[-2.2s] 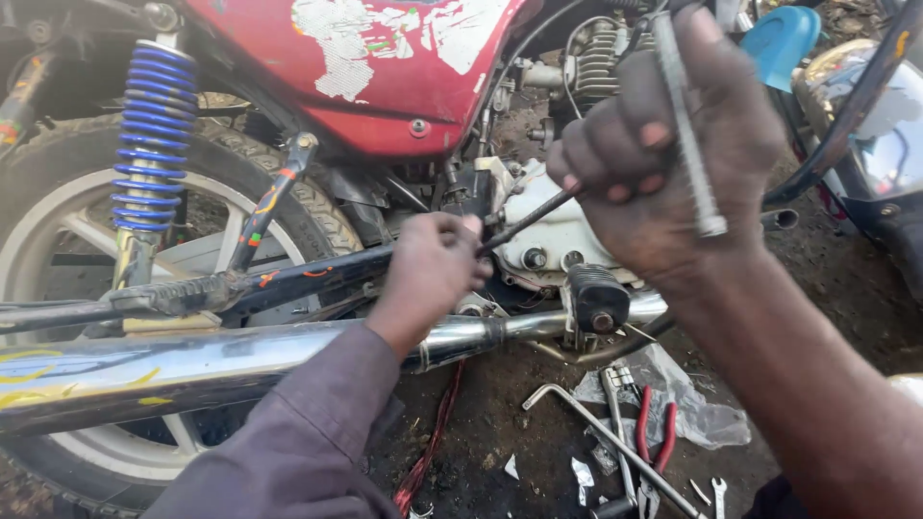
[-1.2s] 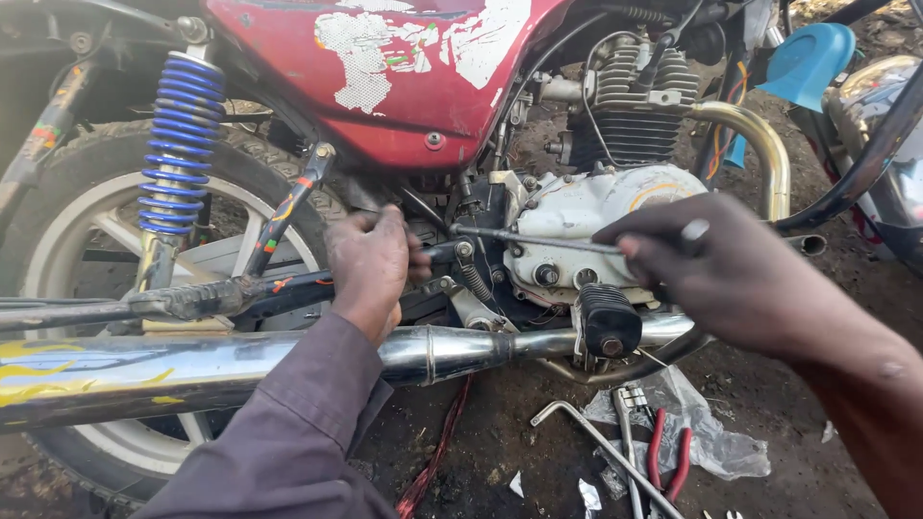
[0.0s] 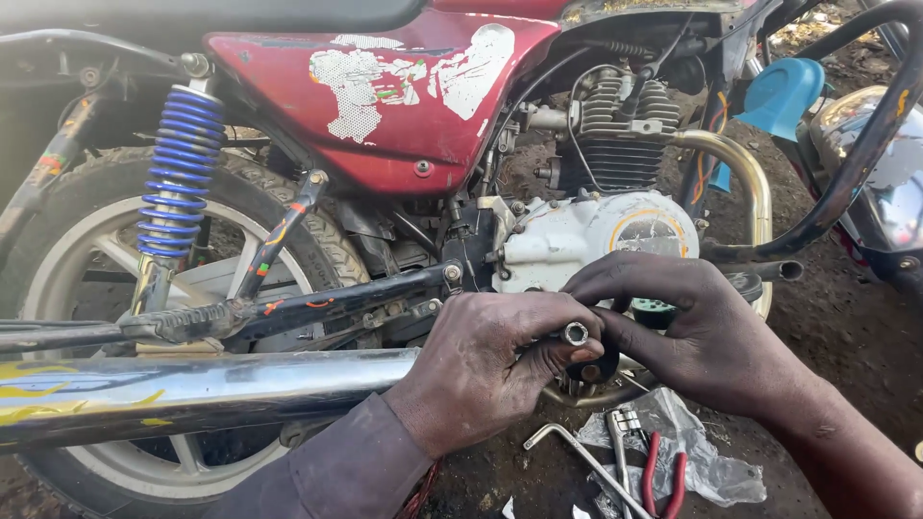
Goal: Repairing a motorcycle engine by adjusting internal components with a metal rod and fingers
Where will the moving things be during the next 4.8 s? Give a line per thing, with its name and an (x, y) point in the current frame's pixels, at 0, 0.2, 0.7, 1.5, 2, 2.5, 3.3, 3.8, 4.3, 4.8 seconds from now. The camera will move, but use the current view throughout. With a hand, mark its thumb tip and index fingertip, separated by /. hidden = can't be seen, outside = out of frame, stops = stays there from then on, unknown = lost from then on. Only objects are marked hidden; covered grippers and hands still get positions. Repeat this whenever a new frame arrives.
metal T-handle socket wrench: (580, 332) (578, 333) (377, 254) (549, 254) (512, 257) (502, 266) (482, 263) (470, 300) (452, 322) (461, 290)
left hand: (600, 348)/(597, 334) (595, 350)/(595, 332) (197, 172)/(239, 174) (485, 284)/(511, 254) (508, 277)/(519, 267) (495, 289)/(499, 303) (504, 279)/(510, 293) (498, 295)/(521, 282) (481, 268)/(483, 288) (463, 294)/(461, 290)
right hand: (590, 312)/(567, 311) (590, 313)/(567, 310) (576, 292)/(562, 264) (568, 241)/(619, 274) (569, 293)/(561, 276) (506, 289)/(524, 296) (541, 293)/(489, 255) (526, 311)/(462, 276) (439, 319)/(419, 328) (432, 273)/(404, 307)

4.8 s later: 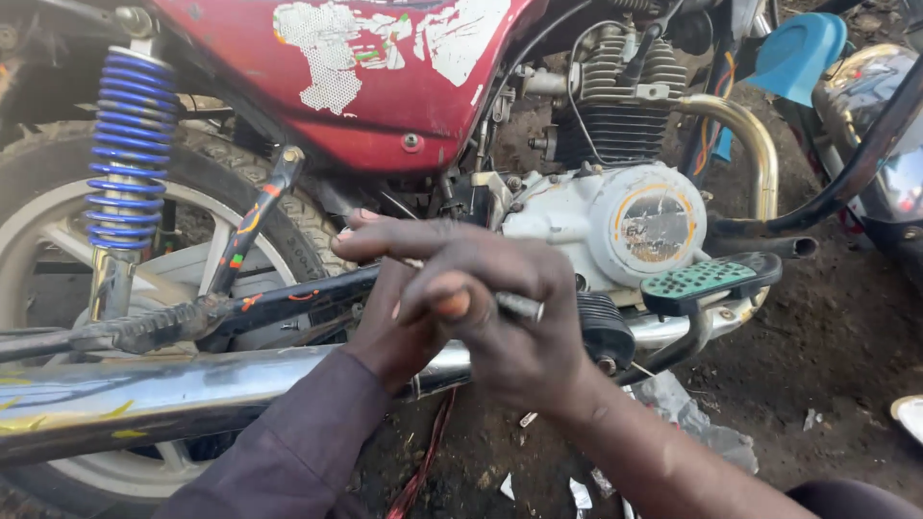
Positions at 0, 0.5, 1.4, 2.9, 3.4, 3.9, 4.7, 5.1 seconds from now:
metal T-handle socket wrench: (469, 291) (509, 220) (474, 280) (459, 266) (499, 267) (448, 217) (534, 240) (549, 235)
left hand: (464, 288)/(461, 282) (498, 278)/(489, 292) (506, 283)/(496, 283) (471, 285)/(471, 286) (478, 270)/(482, 258) (468, 282)/(468, 285) (547, 271)/(546, 228) (561, 261)/(535, 250)
right hand: (457, 303)/(413, 328) (492, 190)/(459, 204) (407, 284)/(450, 268) (430, 233)/(414, 252) (510, 247)/(460, 283) (400, 226)/(463, 238) (523, 270)/(529, 244) (527, 271)/(511, 247)

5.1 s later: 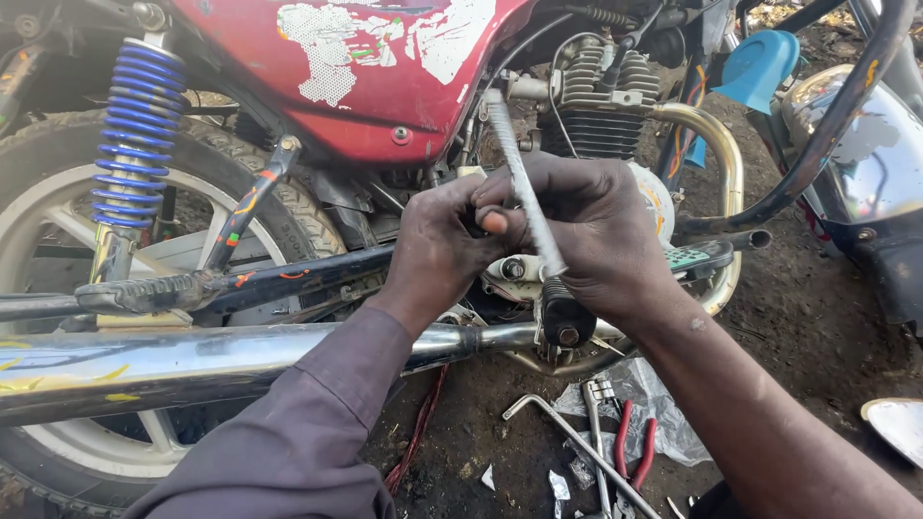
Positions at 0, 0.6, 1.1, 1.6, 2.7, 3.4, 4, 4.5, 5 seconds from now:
metal T-handle socket wrench: (515, 202) (508, 189) (510, 209) (650, 112) (543, 139) (559, 138) (558, 140) (571, 139) (551, 146)
left hand: (530, 232)/(506, 222) (525, 235)/(511, 203) (508, 246)/(489, 240) (489, 250)/(473, 255) (487, 247)/(475, 252) (487, 250)/(484, 257) (486, 255)/(478, 253) (503, 244)/(473, 256) (489, 255)/(484, 265)
right hand: (488, 222)/(477, 206) (492, 207)/(524, 202) (478, 231)/(478, 211) (642, 61)/(633, 56) (526, 123)/(518, 94) (556, 116)/(564, 120) (565, 99)/(558, 114) (574, 101)/(572, 125) (549, 128)/(517, 123)

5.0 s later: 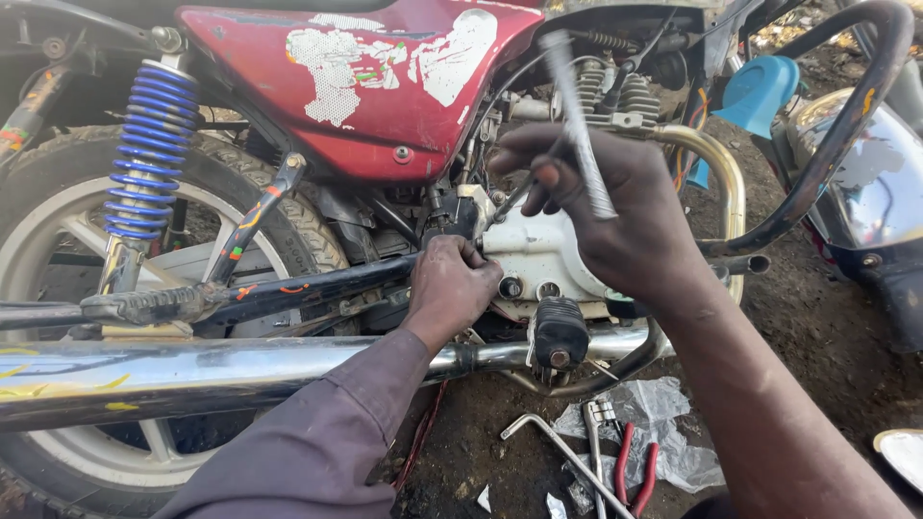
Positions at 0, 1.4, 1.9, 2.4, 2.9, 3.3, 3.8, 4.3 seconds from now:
metal T-handle socket wrench: (541, 170) (619, 163) (639, 188) (658, 177) (617, 134) (550, 134) (534, 169) (608, 115)
left hand: (486, 272)/(482, 282) (438, 195)/(459, 171) (491, 209)/(465, 211) (506, 209)/(463, 210) (503, 217)/(496, 222) (498, 214)/(491, 227) (502, 203)/(489, 212) (433, 182)/(427, 201)
right hand: (538, 152)/(509, 147) (657, 103)/(627, 76) (747, 106)/(712, 85) (784, 91)/(744, 73) (672, 67)/(647, 55) (544, 50)/(600, 93) (526, 117)/(524, 132) (731, 27)/(675, 55)

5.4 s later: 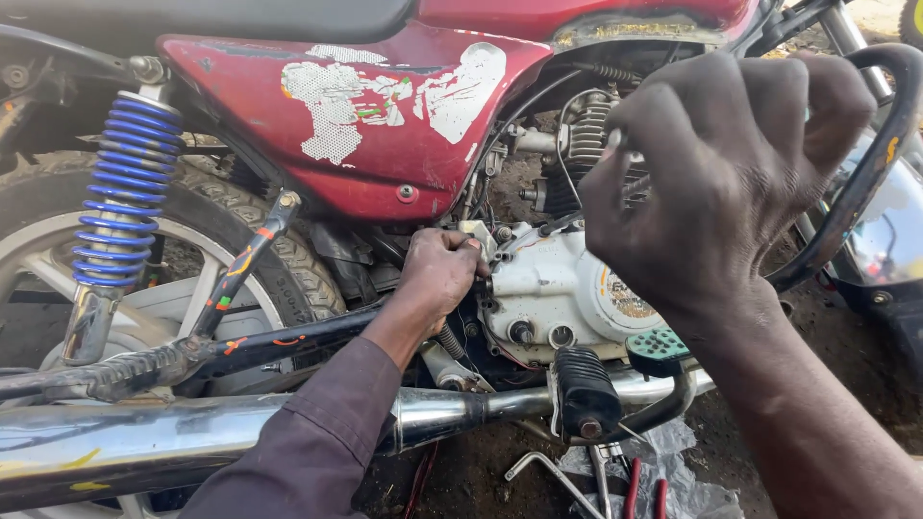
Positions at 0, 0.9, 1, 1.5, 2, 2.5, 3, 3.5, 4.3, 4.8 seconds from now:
metal T-handle socket wrench: (598, 209) (600, 223) (601, 222) (634, 226) (655, 187) (643, 197) (609, 198) (665, 192) (670, 167) (590, 180)
left hand: (474, 254)/(487, 270) (482, 248)/(473, 247) (476, 239)/(473, 243) (468, 236)/(461, 231) (466, 232)/(470, 238) (464, 232)/(470, 239) (464, 229)/(466, 233) (495, 188)/(503, 215) (667, 171)/(653, 183) (584, 179)/(553, 202)
right hand: (637, 125)/(646, 134) (574, 174)/(614, 222) (582, 170)/(629, 224) (618, 213)/(650, 228) (808, 131)/(701, 213) (753, 82)/(665, 167) (624, 85)/(653, 123) (586, 202)/(630, 228) (736, 122)/(732, 206) (573, 140)/(577, 96)

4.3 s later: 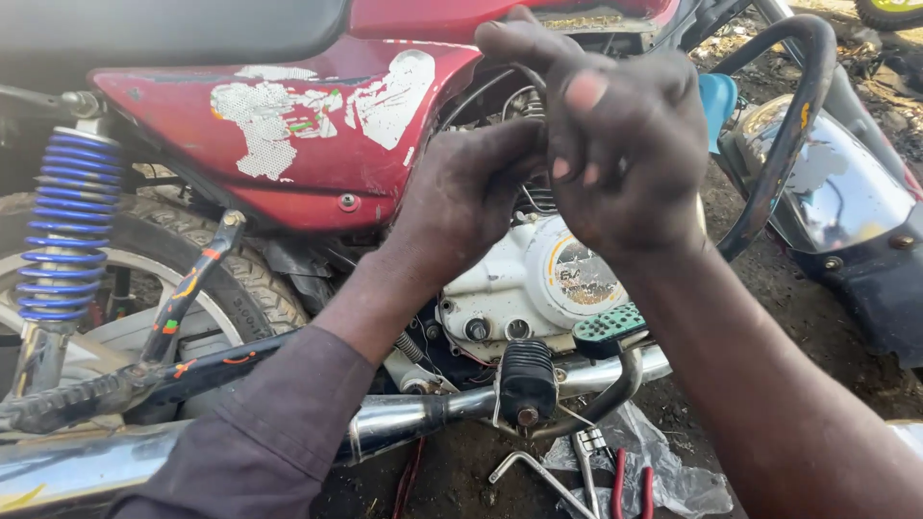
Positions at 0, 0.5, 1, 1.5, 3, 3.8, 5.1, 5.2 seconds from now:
metal T-handle socket wrench: (545, 156) (483, 176) (487, 184) (556, 149) (548, 183) hidden (515, 141) (507, 137)
left hand: (554, 160)/(546, 174) (496, 177)/(463, 202) (499, 170)/(505, 181) (508, 197)/(516, 206) (485, 193)/(519, 176) (516, 215)/(506, 226) (494, 197)/(527, 194) (496, 197)/(526, 195)
right hand: (573, 105)/(597, 188) (437, 137)/(437, 94) (439, 165)/(474, 178) (526, 59)/(501, 131) (569, 124)/(555, 203) (624, 225)/(666, 169) (580, 109)/(520, 98) (573, 126)/(516, 98)

